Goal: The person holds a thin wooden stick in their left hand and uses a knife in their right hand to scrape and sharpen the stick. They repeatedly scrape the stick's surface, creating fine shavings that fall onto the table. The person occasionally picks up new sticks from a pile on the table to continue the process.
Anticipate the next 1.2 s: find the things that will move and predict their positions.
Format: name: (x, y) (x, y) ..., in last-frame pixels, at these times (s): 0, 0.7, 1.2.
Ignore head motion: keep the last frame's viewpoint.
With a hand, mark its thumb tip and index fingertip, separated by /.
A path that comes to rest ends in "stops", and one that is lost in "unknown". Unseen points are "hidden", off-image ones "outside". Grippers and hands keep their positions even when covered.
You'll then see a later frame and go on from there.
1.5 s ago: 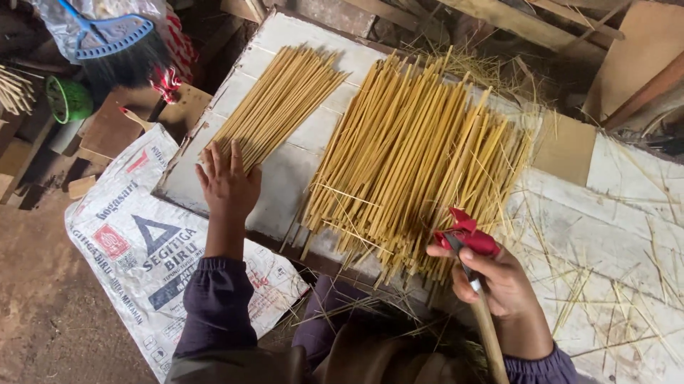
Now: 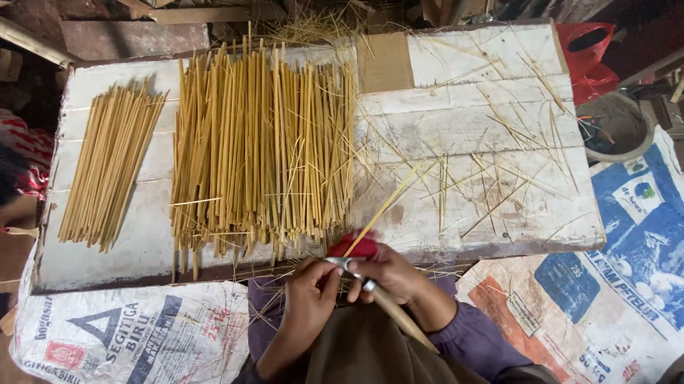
knife with long wooden handle: (386, 302) (432, 262) (444, 251)
thin wooden stick: (376, 218) (377, 231) (374, 236)
left hand: (335, 272)/(340, 267) (329, 286)/(335, 283) (330, 288)/(338, 281)
right hand: (348, 268)/(335, 258) (402, 214)/(388, 195) (416, 198)/(401, 172)

